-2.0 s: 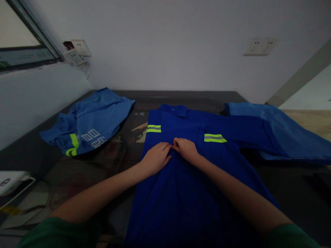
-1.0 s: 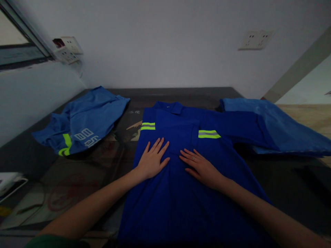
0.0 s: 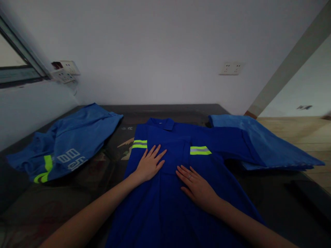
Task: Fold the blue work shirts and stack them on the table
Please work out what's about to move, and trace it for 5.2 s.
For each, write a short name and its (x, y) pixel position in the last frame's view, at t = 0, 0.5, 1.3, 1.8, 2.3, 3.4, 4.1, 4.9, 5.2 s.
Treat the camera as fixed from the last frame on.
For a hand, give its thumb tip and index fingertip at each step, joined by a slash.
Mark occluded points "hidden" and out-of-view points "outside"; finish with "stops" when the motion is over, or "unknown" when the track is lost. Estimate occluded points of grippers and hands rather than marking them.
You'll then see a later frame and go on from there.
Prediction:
dark blue work shirt with neon stripes: (171, 178) (171, 178) (171, 178) (171, 178) (180, 188) (200, 222) (165, 222) (156, 204) (158, 203)
left hand: (163, 160)/(166, 150) (159, 137)/(154, 130) (150, 128)/(143, 124) (156, 127)/(155, 121) (234, 160)/(243, 147) (197, 117)/(196, 113) (146, 155)/(147, 144) (122, 206)/(129, 194) outside
right hand: (183, 187)/(174, 173) (183, 186)/(174, 173) (182, 187)/(174, 172) (179, 184)/(174, 168) (270, 246)/outside outside outside outside outside

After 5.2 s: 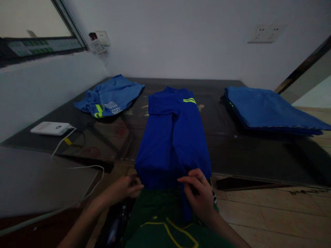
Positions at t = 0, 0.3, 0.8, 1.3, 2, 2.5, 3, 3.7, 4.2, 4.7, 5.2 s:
dark blue work shirt with neon stripes: (173, 134) (174, 134) (173, 135) (174, 133) (172, 135) (171, 138) (171, 133) (173, 127) stops
left hand: (146, 188)/(144, 187) (156, 181)/(155, 176) (154, 179)/(152, 174) (188, 163)/(194, 156) (203, 135)/(204, 125) (182, 182)/(204, 166) (167, 116)/(172, 107) (169, 117)/(180, 107) (174, 117)/(180, 110) (176, 118)/(182, 109) (178, 119)/(183, 110)
right hand: (186, 181)/(176, 180) (169, 194)/(163, 185) (175, 203)/(164, 201) (207, 189)/(201, 180) (198, 193)/(195, 181) (198, 199)/(191, 192) (216, 163)/(213, 168) (184, 94)/(184, 94) (185, 94)/(186, 96) (165, 103)/(165, 105) (165, 99)/(167, 99)

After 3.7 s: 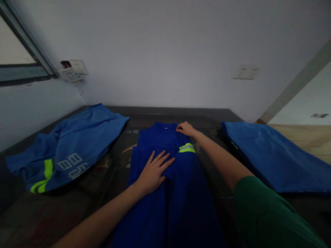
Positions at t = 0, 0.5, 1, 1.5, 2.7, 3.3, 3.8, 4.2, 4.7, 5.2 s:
dark blue work shirt with neon stripes: (167, 185) (167, 185) (167, 185) (167, 186) (168, 200) (167, 204) (166, 202) (166, 198) (166, 188) (165, 189)
left hand: (161, 175)/(175, 160) (169, 181)/(176, 164) (171, 182)/(178, 165) (175, 186)/(180, 167) (158, 188)/(170, 173) (159, 195)/(169, 189) (159, 198)/(168, 194) (166, 181)/(168, 177) (157, 146)/(156, 145) (143, 146)/(142, 147)
right hand: (177, 131)/(177, 131) (177, 131)/(179, 132) (154, 150)/(154, 151) (154, 141)/(157, 140) (180, 180)/(176, 181) (168, 180)/(165, 175) (169, 175)/(170, 176) (172, 172)/(170, 171) (182, 129)/(180, 128) (181, 131)/(181, 131)

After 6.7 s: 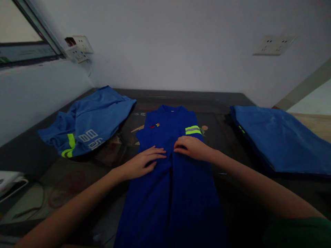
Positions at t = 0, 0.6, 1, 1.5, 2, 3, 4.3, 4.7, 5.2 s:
left hand: (154, 164)/(168, 159) (170, 163)/(175, 150) (172, 160)/(173, 146) (179, 149)/(178, 149) (177, 150)/(180, 146) (181, 155)/(186, 143) (180, 150)/(180, 151) (181, 152)/(180, 151) (179, 151)/(181, 145)
right hand: (174, 150)/(174, 149) (176, 152)/(174, 151) (172, 153)/(171, 151) (184, 138)/(184, 138) (179, 142)/(183, 140) (192, 143)/(185, 136) (188, 141)/(188, 142) (188, 144)/(187, 143) (187, 146)/(184, 135)

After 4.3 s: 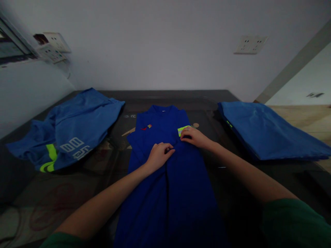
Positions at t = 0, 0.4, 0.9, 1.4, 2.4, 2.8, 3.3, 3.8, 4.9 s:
dark blue work shirt with neon stripes: (165, 169) (166, 168) (166, 169) (165, 169) (166, 170) (165, 169) (166, 163) stops
left hand: (174, 150)/(174, 151) (175, 152)/(174, 151) (173, 151)/(175, 145) (173, 153)/(177, 144) (173, 156)/(178, 146) (175, 173)/(181, 156) (173, 174)/(185, 158) (172, 171)/(185, 160) (175, 168)/(180, 151)
right hand: (181, 140)/(181, 141) (181, 142)/(180, 142) (181, 145)/(177, 134) (179, 142)/(176, 141) (178, 136)/(173, 135) (171, 141)/(169, 131) (174, 121)/(178, 115) (177, 114)/(178, 113) (175, 122)/(180, 115)

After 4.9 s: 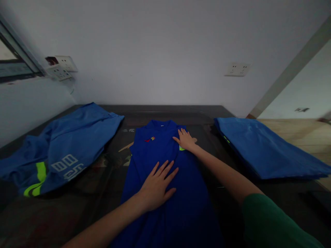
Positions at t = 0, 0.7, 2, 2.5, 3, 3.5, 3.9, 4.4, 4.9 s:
dark blue work shirt with neon stripes: (163, 183) (164, 191) (167, 186) (166, 187) (166, 188) (165, 185) stops
left hand: (174, 189)/(179, 170) (174, 191)/(177, 168) (175, 190)/(177, 168) (175, 190)/(176, 168) (175, 190)/(177, 168) (174, 189)/(177, 168) (172, 182)/(173, 163) unknown
right hand: (173, 137)/(178, 130) (176, 133)/(177, 125) (176, 128)/(177, 128) (139, 144)/(142, 142) (141, 144)/(144, 143) (152, 143)/(153, 132) (167, 135)/(169, 127) (174, 127)/(175, 124) (178, 126)/(178, 127)

